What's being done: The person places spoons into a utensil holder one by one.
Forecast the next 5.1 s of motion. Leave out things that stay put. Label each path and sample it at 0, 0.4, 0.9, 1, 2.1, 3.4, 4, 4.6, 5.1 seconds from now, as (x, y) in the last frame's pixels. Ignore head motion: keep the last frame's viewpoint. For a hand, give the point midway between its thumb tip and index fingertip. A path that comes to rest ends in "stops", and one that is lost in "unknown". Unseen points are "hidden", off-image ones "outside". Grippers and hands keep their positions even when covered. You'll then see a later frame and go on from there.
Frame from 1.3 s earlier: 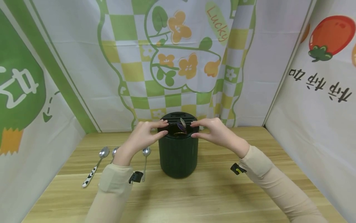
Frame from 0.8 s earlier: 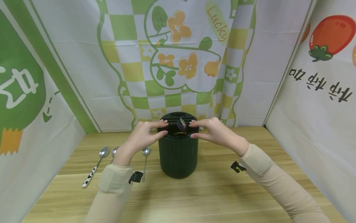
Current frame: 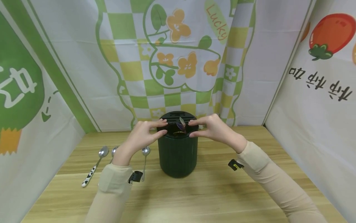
left hand: (164, 127) (164, 127) (164, 127) (164, 127) (164, 127) (152, 129) (144, 141) (143, 149) (142, 154)

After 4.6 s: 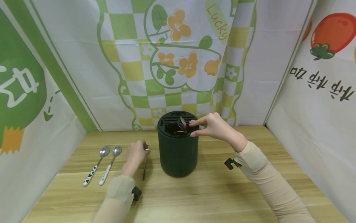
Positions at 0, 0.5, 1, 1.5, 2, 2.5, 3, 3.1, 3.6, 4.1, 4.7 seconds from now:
all-metal silver spoon: (146, 162) (146, 162) (146, 162) (146, 162) (146, 162) (146, 161) (146, 161) (146, 161) (146, 160) (145, 158) (145, 152)
left hand: (144, 148) (143, 154) (140, 155) (140, 156) (140, 156) (141, 156) (142, 156) (142, 156) (141, 157) (141, 155) (138, 152)

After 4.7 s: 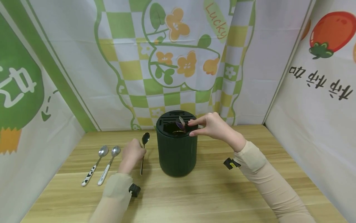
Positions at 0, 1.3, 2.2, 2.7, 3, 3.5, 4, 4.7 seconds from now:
all-metal silver spoon: (144, 152) (146, 136) (145, 124) (143, 116) (142, 112) (144, 107) (147, 103) (157, 102)
left hand: (137, 152) (142, 137) (141, 125) (139, 118) (139, 114) (141, 109) (145, 105) (155, 105)

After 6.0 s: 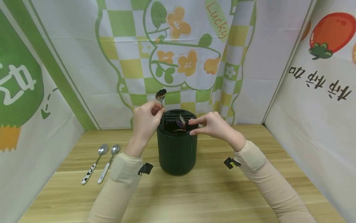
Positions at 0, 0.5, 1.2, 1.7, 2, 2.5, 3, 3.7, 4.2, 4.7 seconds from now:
left hand: (159, 109) (160, 110) (162, 114) (162, 115) (161, 115) (148, 119) (135, 131) (127, 144) (126, 151) (125, 154)

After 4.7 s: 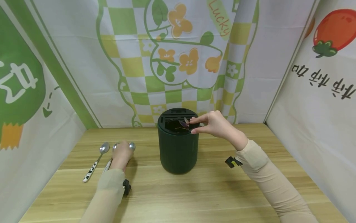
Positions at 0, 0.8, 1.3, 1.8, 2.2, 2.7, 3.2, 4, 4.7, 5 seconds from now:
pink-handled spoon: (128, 158) (129, 157) (130, 158) (131, 157) (132, 157) (132, 156) (132, 152) (132, 147) (139, 138) (140, 135)
left hand: (126, 153) (126, 153) (127, 151) (128, 152) (129, 153) (130, 153) (128, 148) (132, 142) (137, 131) (138, 129)

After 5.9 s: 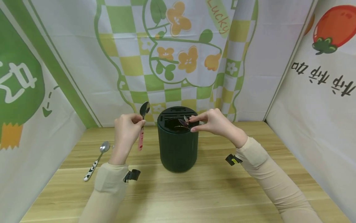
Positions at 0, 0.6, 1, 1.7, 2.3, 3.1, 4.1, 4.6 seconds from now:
pink-handled spoon: (142, 125) (146, 116) (149, 109) (153, 100) (162, 98) (167, 102) (169, 109) (171, 111)
left hand: (141, 119) (145, 112) (146, 106) (151, 97) (158, 96) (164, 99) (167, 107) (169, 110)

